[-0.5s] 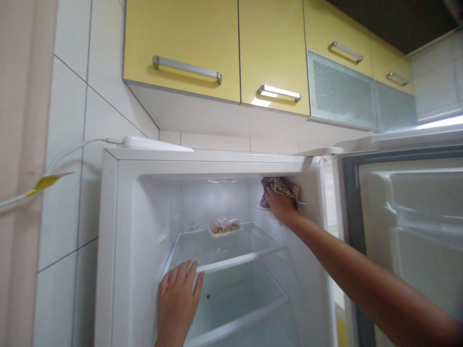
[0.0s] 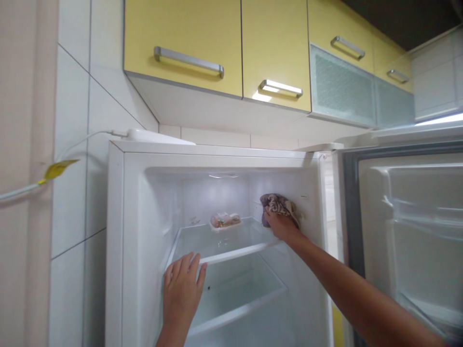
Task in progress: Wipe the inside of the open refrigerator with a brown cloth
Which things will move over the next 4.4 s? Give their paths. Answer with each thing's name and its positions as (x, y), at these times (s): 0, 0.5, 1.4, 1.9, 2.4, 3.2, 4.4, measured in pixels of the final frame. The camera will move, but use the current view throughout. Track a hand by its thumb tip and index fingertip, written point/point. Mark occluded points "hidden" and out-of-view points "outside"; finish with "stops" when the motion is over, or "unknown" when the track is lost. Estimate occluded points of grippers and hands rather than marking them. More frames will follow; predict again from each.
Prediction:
brown patterned cloth: (280, 209) (307, 233) hidden hidden (286, 224) (275, 191) (246, 181)
right hand: (275, 219)/(265, 206) (298, 244)/(285, 229) unknown

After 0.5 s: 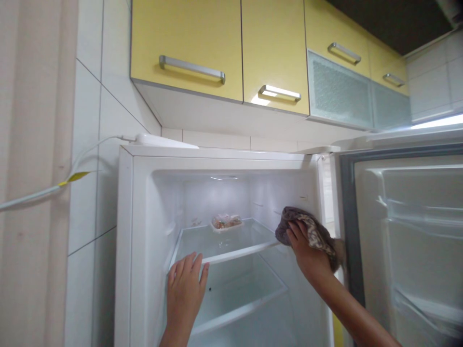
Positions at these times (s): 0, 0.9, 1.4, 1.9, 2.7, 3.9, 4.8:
brown patterned cloth: (307, 233) hidden hidden (287, 225) (276, 192) (247, 183) (275, 182)

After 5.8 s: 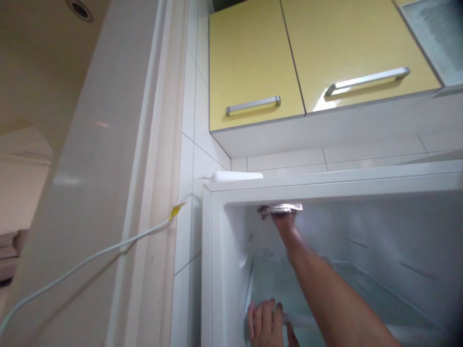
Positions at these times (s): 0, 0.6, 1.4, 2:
brown patterned cloth: (280, 209) (314, 209) (258, 217) (262, 220)
left hand: (284, 321)/(282, 306) (280, 321)/(284, 306) (261, 239)/(266, 232) (244, 211)/(249, 196)
right hand: (291, 200)/(282, 197) (332, 197)/(318, 192) (269, 195)/(256, 195) (388, 296)/(372, 267)

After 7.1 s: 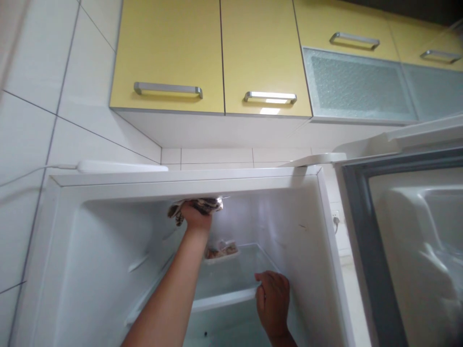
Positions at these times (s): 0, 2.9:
right hand: (265, 286)/(256, 280) (276, 330)/(266, 302)

